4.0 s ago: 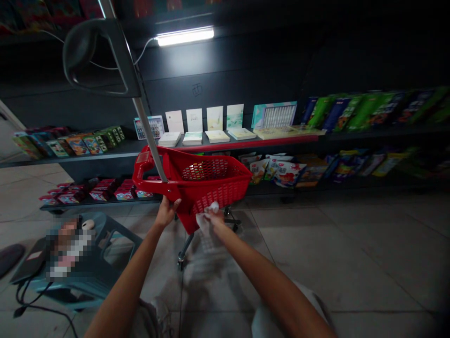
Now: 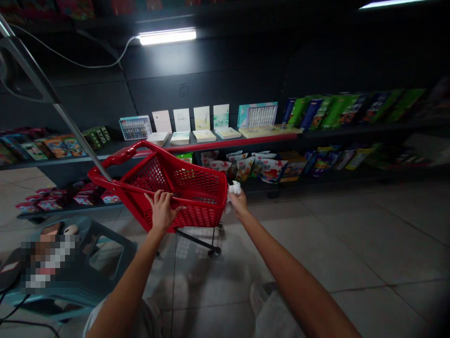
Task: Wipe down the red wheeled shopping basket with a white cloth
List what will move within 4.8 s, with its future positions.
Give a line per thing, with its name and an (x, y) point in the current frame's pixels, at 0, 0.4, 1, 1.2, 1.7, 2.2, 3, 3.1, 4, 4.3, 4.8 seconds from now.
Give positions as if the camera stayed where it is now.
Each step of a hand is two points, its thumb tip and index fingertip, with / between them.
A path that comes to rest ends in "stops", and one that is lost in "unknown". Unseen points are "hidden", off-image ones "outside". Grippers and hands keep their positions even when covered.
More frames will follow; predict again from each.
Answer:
red wheeled shopping basket: (172, 190) (171, 189) (172, 190) (172, 190) (171, 191) (166, 194) (178, 200) (179, 199) (190, 201) (189, 201) (193, 201)
white cloth: (234, 191) (232, 193) (229, 196) (215, 203) (210, 208) (197, 219) (218, 210) (221, 207) (220, 205) (214, 202) (175, 169)
left hand: (179, 203)/(175, 195) (179, 204)/(173, 196) (181, 204)/(175, 196) (178, 205)/(174, 196) (174, 203)/(166, 188) (168, 208)/(139, 198) unknown

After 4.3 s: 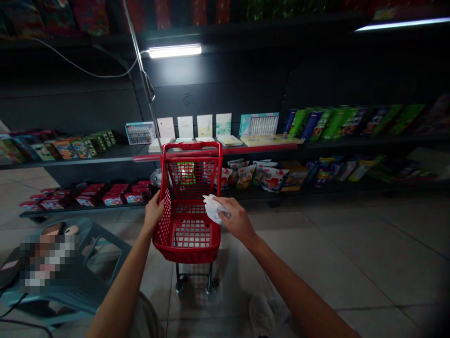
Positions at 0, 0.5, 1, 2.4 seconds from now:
red wheeled shopping basket: (189, 207) (193, 207) (196, 208) (199, 203)
white cloth: (214, 208) (177, 174) (178, 195) (197, 195)
left hand: (164, 200)/(160, 190) (166, 201)/(164, 191) (168, 203)/(165, 193) (174, 201)/(170, 191)
right hand: (221, 211)/(211, 199) (178, 176)/(179, 171) (178, 196)/(178, 191) (197, 186)/(197, 183)

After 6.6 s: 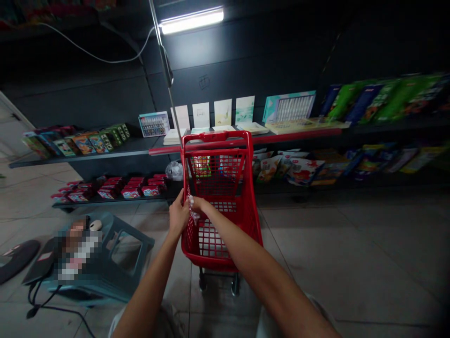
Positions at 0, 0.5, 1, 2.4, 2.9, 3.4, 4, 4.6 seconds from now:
red wheeled shopping basket: (219, 205) (218, 206) (218, 206) (215, 206) (217, 206) (211, 209) (213, 206) (229, 199)
white cloth: hidden (193, 207) (190, 240) (237, 217) (237, 213) (232, 219) (221, 222) (275, 169)
left hand: (187, 200)/(184, 188) (186, 200)/(182, 188) (185, 199)/(183, 188) (186, 203)/(182, 187) (201, 212)/(206, 205) (250, 270)/(237, 271) (201, 262)/(193, 267) (201, 242)/(194, 243)

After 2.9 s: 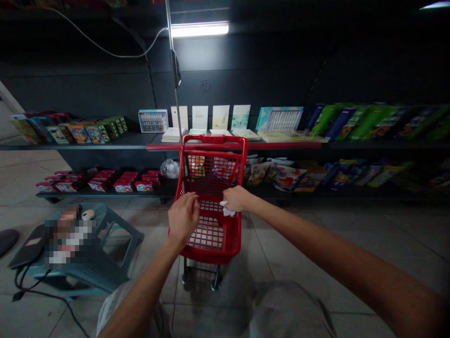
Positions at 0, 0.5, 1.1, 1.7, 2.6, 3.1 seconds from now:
red wheeled shopping basket: (210, 201) (205, 202) (207, 200) (222, 195) (230, 189) (234, 189)
white cloth: (228, 208) (223, 213) (213, 215) (264, 171) (254, 205) (189, 219)
left hand: (197, 203)/(202, 197) (236, 254)/(224, 257) (193, 249)/(186, 253) (194, 231)/(187, 232) (192, 227)/(190, 210) (191, 228)/(184, 200)
right hand: (226, 205)/(229, 202) (223, 207)/(224, 205) (208, 208)/(216, 208) (264, 177)/(262, 172) (254, 203)/(262, 198) (196, 229)/(192, 215)

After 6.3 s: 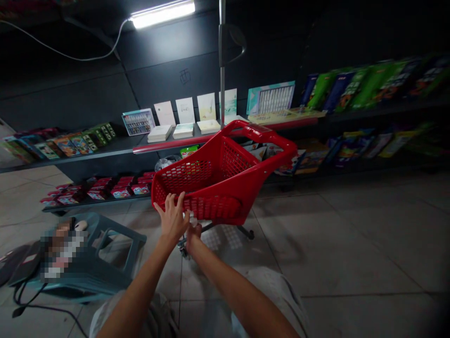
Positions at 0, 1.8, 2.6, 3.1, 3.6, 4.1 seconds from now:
red wheeled shopping basket: (214, 181) (212, 181) (211, 182) (210, 182) (206, 184) (198, 189)
white cloth: (191, 223) (215, 216) (249, 186) (264, 166) (281, 167) (256, 183)
left hand: (185, 211)/(184, 192) (187, 211)/(183, 194) (185, 209)/(181, 193) (181, 206)/(180, 193) (164, 197)/(166, 198) (186, 206)/(183, 189)
right hand: (188, 220)/(193, 219) (222, 208)/(224, 210) (254, 183)/(254, 183) (254, 184)/(265, 160) (282, 177)/(280, 154) (262, 178)/(252, 171)

